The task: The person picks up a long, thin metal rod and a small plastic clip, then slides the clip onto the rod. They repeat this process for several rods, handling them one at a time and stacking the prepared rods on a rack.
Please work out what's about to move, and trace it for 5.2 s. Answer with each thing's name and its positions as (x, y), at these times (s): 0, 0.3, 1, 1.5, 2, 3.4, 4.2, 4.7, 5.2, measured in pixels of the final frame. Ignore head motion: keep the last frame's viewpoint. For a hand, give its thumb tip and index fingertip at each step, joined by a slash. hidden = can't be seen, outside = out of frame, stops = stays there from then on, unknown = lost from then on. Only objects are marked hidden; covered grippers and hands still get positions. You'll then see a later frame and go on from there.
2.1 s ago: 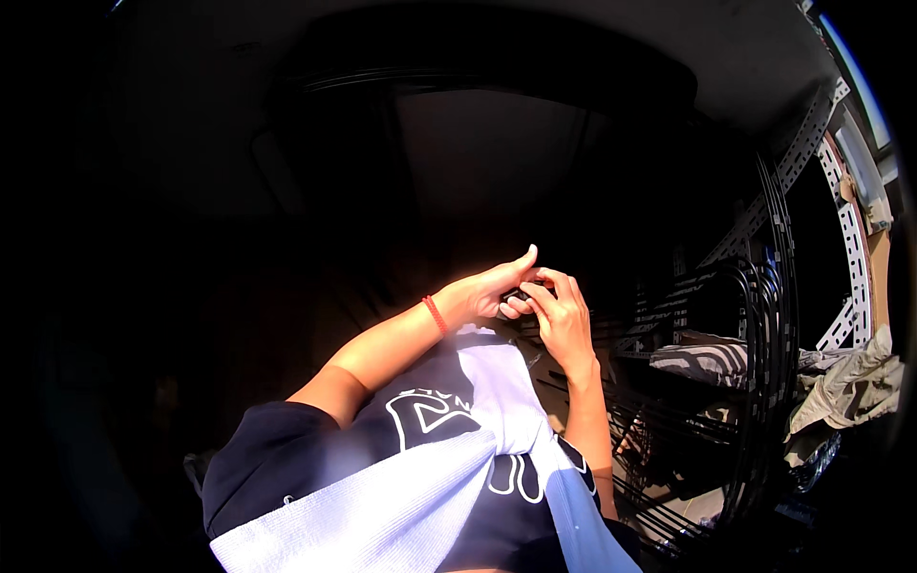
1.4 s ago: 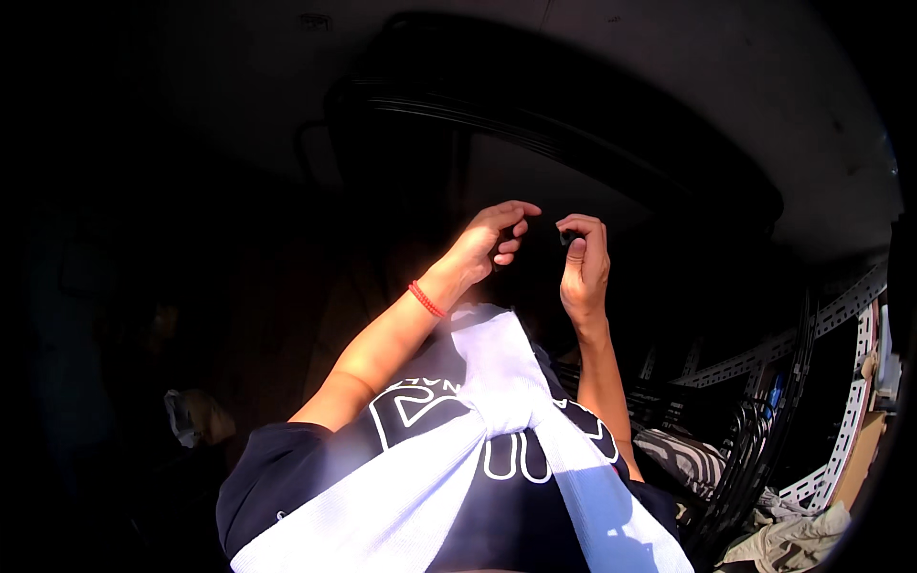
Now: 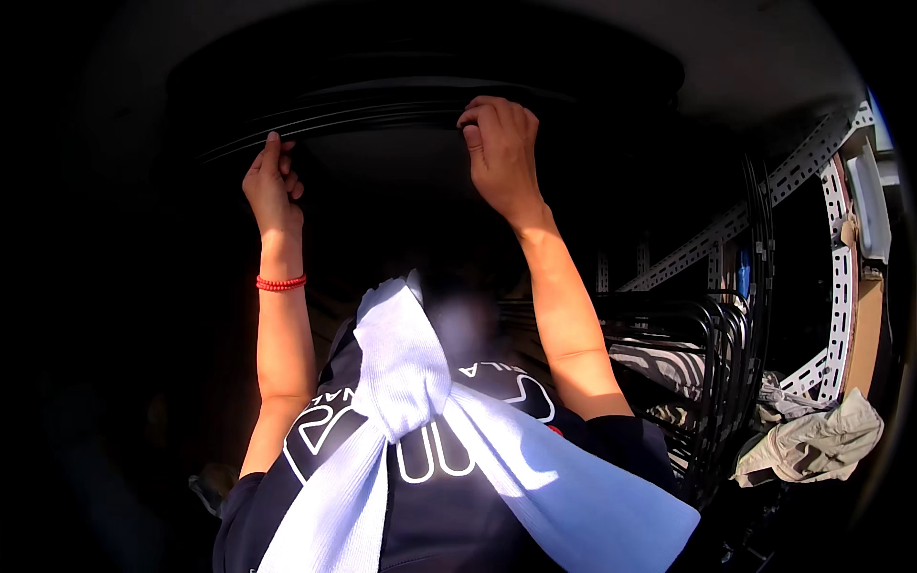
black U-shaped metal rod: (394, 120) (394, 127) (351, 146) (346, 145) (352, 142) (401, 154) (417, 160) (430, 160) (398, 158)
small dark plastic clip: hidden hidden hidden (341, 143) (355, 144) (327, 163) (309, 173) (306, 171) (297, 167)
small dark plastic clip: hidden hidden hidden hidden hidden hidden (516, 147) (538, 146) (518, 141)
left hand: (274, 133)/(291, 145) (269, 145)/(270, 162) (322, 149)/(335, 158) (329, 153)/(335, 154) (331, 144)/(328, 152) (383, 129)/(441, 156) (497, 138)/(504, 148) (526, 142)/(510, 154) (489, 144)/(475, 153)
right hand: (465, 125)/(465, 122) (461, 121)/(462, 121) (334, 148)/(345, 148) (338, 136)/(365, 152) (346, 137)/(388, 159) (422, 188)/(419, 169) (521, 162)/(524, 146) (537, 151)/(551, 168) (509, 149)/(528, 167)

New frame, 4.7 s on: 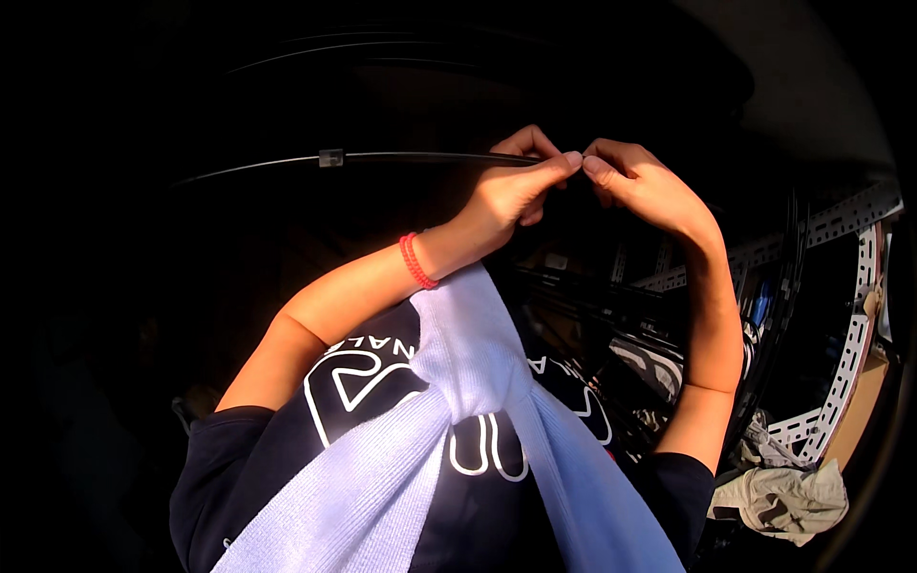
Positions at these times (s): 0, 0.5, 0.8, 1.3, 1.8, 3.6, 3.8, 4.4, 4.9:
black U-shaped metal rod: (466, 158) (431, 147) (435, 127) (435, 122) (444, 125) hidden hidden (565, 479) (634, 436)
small dark plastic clip: (331, 158) (323, 145) (336, 122) (336, 113) (350, 115) hidden hidden (557, 388) (662, 383)
small dark plastic clip: (583, 158) (563, 149) (550, 144) hidden hidden hidden hidden (555, 557) (610, 479)
left hand: (573, 156)/(553, 166) (532, 151)/(515, 158) (527, 136)/(513, 150) (530, 150)/(506, 158) (539, 149)/(519, 160) unknown
right hand: (582, 165)/(593, 181) (552, 155)/(569, 178) (557, 153)/(569, 172) (548, 154)/(574, 180) (553, 152)/(572, 175) outside outside (551, 555)/(575, 548) (595, 494)/(603, 492)

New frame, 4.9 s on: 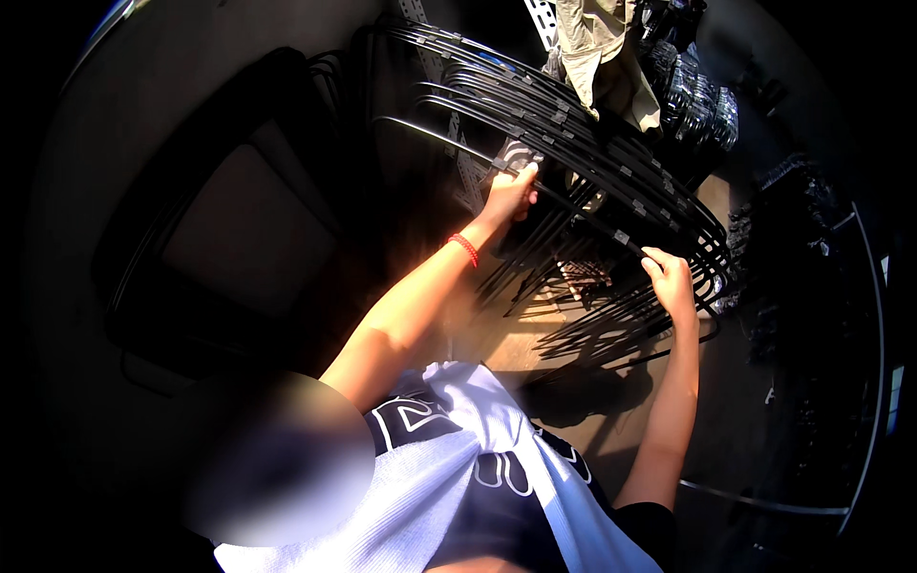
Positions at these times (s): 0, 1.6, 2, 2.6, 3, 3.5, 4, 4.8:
black U-shaped metal rod: hidden hidden hidden hidden hidden (173, 218) (160, 233) (191, 226)
small dark plastic clip: hidden hidden hidden hidden hidden (207, 164) (216, 155) (232, 139)
small dark plastic clip: hidden (242, 204) (87, 276) hidden hidden hidden hidden hidden
left hand: (530, 164)/(532, 187) (267, 316)/(182, 180) (58, 329)/(36, 249) (109, 273)/(132, 262) (155, 222)/(182, 216) (155, 224)/(173, 239) (155, 230)/(165, 242) (210, 181)/(222, 178)
right hand: (644, 258)/(643, 248) (723, 225)/(739, 150) (201, 160)/(177, 102) (141, 282)/(131, 272) (181, 235)/(171, 226) (209, 165)/(204, 159) (190, 166)/(190, 170) (228, 149)/(230, 135)

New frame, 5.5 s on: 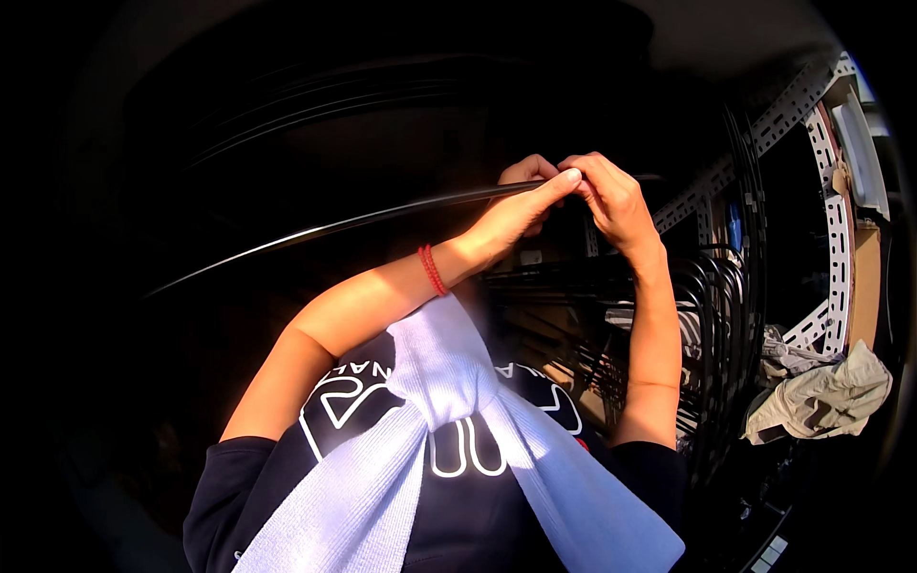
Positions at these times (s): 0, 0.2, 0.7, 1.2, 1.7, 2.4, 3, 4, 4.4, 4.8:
black U-shaped metal rod: (408, 208) (409, 208) (404, 207) (396, 198) (393, 196) (397, 178) (394, 173) (396, 185) (392, 207) (401, 201)
small dark plastic clip: (561, 162) (566, 168) (577, 181) (564, 175) (564, 169) (565, 161) (563, 156) (571, 167) (571, 187) (560, 183)
left hand: (570, 176)/(561, 187) (573, 180)/(558, 194) (567, 183)/(559, 195) (551, 171)/(541, 184) (575, 176)/(540, 185) (565, 166)/(536, 171) (563, 160)/(533, 168) (568, 175)/(538, 178) (503, 179)/(506, 186) (293, 200)/(320, 211)
right hand: (570, 181)/(569, 167) (567, 186)/(568, 167) (573, 164)/(582, 192) (564, 163)/(582, 190) (576, 169)/(588, 181) (566, 156)/(580, 175) (568, 149)/(576, 168) (573, 159)/(582, 177) (589, 154)/(575, 160) (379, 241)/(374, 203)

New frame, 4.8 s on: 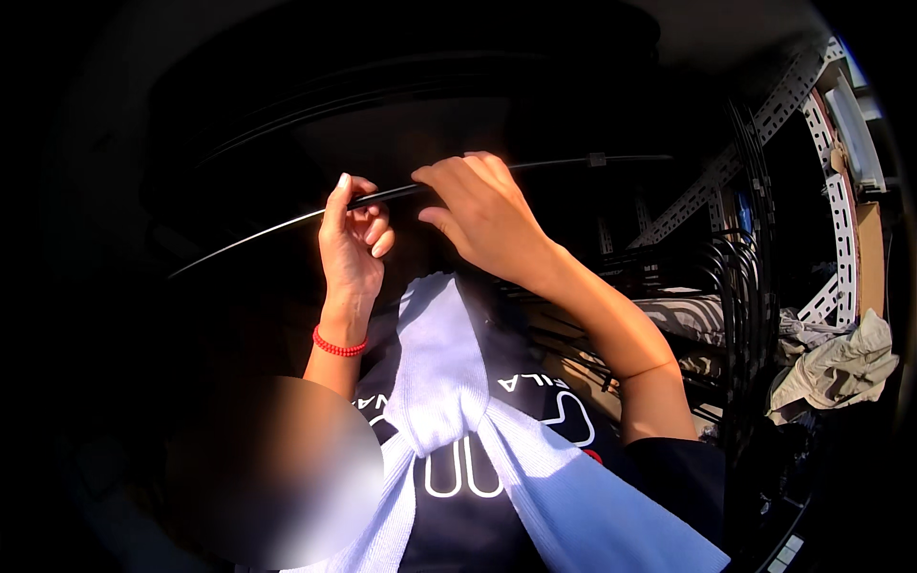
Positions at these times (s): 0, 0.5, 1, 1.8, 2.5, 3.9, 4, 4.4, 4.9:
black U-shaped metal rod: (451, 178) (347, 195) (349, 212) (374, 218) (376, 199) (408, 196) (390, 209) (424, 250) (433, 357)
small dark plastic clip: (598, 159) (582, 170) (558, 187) (552, 196) hidden hidden hidden hidden hidden
small dark plastic clip: hidden hidden (301, 245) (302, 229) (315, 206) (309, 205) (295, 226) (307, 271) (212, 462)
left hand: (341, 176)/(368, 188) (273, 202)/(306, 200) (270, 209)/(294, 211) (271, 229)/(284, 226) (276, 206)/(297, 211) (243, 218)/(256, 206) (232, 240)/(248, 226) (244, 303)/(255, 287) (132, 430)/(132, 390)
right hand: (428, 216)/(427, 177) (333, 263)/(305, 232) (311, 260)/(293, 235) (288, 226)/(327, 237) (309, 194)/(338, 209) (312, 197)/(349, 200) (352, 176)/(373, 170) (592, 219)/(594, 205) (696, 266)/(700, 243)

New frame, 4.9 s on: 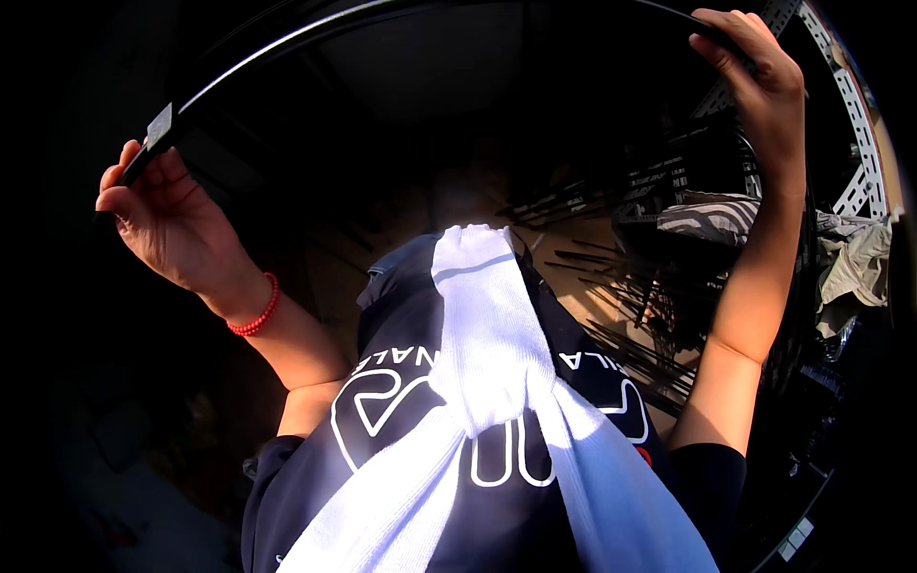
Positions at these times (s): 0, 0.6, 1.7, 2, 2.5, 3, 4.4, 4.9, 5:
black U-shaped metal rod: (430, 3) hidden (666, 452) (678, 451) (727, 440) (741, 340) (760, 287) hidden hidden
small dark plastic clip: (159, 126) hidden hidden (655, 510) (791, 394) hidden hidden hidden hidden

